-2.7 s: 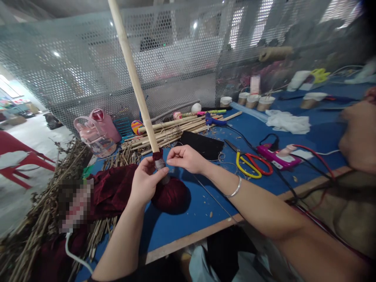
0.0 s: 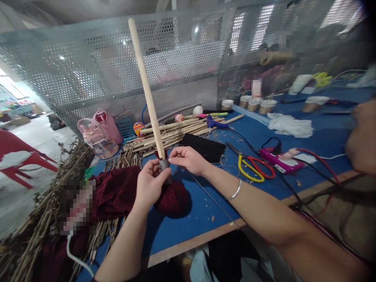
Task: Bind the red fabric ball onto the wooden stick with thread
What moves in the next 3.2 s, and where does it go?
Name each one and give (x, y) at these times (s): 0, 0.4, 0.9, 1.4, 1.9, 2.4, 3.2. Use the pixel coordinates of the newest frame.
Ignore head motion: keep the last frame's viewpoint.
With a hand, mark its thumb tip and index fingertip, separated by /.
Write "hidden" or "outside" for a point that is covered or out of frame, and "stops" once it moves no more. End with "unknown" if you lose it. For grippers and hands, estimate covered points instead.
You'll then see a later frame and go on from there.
wooden stick with red fabric ball: (154, 124) (164, 118) (157, 118) (135, 122) (127, 123) (126, 121) (126, 114)
thin grey thread: (208, 195) (208, 196) (207, 194) (222, 204) (182, 218) (174, 198) (188, 230)
left hand: (172, 168)/(164, 162) (174, 172)/(172, 164) (169, 169)/(166, 159) (152, 160)/(154, 165) (147, 160)/(149, 163) stops
right hand: (167, 161)/(171, 161) (168, 165)/(166, 158) (167, 163)/(172, 164) (175, 176)/(176, 182) (173, 144)/(177, 147) (157, 120)/(159, 118) (210, 164)/(203, 153)

